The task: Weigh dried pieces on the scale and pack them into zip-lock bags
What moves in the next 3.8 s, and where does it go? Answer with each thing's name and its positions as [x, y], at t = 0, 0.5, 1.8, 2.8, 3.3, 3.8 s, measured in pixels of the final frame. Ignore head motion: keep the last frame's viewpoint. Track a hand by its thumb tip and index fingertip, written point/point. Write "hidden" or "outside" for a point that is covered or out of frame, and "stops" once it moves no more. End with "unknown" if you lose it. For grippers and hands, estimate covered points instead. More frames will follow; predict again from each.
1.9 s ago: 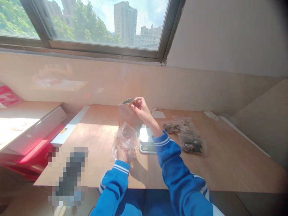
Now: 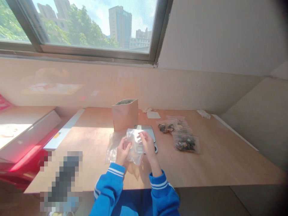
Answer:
clear zip-lock bag: [135, 145] [131, 144] [123, 146] [114, 149] stops
clear zip-lock bag: [166, 127] [166, 127] [167, 127] [142, 148] [128, 144] [128, 142]
left hand: [131, 142]/[130, 137] [123, 139]/[123, 139] [123, 146]/[124, 141] [138, 146]/[136, 149] [127, 143]/[130, 144] [131, 145]/[132, 148]
right hand: [140, 133]/[139, 134] [133, 148]/[137, 136] [164, 134]/[163, 131] [151, 139]/[153, 136] [132, 148]/[128, 147] [132, 147]/[130, 148]

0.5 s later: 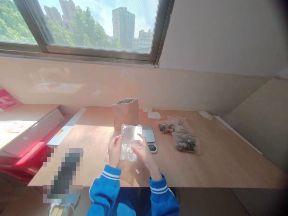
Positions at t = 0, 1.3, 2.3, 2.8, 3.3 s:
clear zip-lock bag: [130, 142] [123, 144] [113, 146] stops
clear zip-lock bag: [167, 127] [167, 127] [141, 146] [127, 142] [127, 140]
left hand: [123, 137]/[123, 137] [123, 145]/[124, 139] [136, 144]/[134, 147] [126, 141]/[129, 142] [129, 143]/[131, 146]
right hand: [132, 146]/[137, 135] [163, 133]/[163, 130] [150, 138]/[152, 135] [131, 146]/[127, 145] [131, 145]/[129, 146]

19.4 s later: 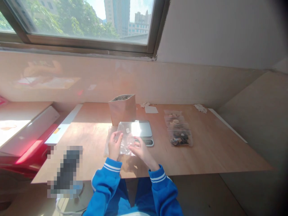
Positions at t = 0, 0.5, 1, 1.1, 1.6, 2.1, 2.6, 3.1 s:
clear zip-lock bag: [126, 139] [119, 142] [121, 142] [122, 142] [112, 141] stops
clear zip-lock bag with dried pieces: [180, 138] [180, 137] [182, 135] [181, 132] [137, 148] [126, 136] stops
left hand: [122, 134]/[121, 133] [112, 136]/[103, 130] [121, 140]/[122, 136] [122, 139]/[121, 134] [134, 140]/[129, 144] [129, 136]/[128, 140] [130, 137]/[128, 145] [131, 138]/[129, 145]
right hand: [129, 147]/[132, 137] [169, 141]/[172, 137] [177, 138]/[177, 139] [177, 135]/[177, 136] [150, 135]/[151, 133] [131, 140]/[130, 141] [131, 141]/[129, 145] [133, 140]/[131, 147]

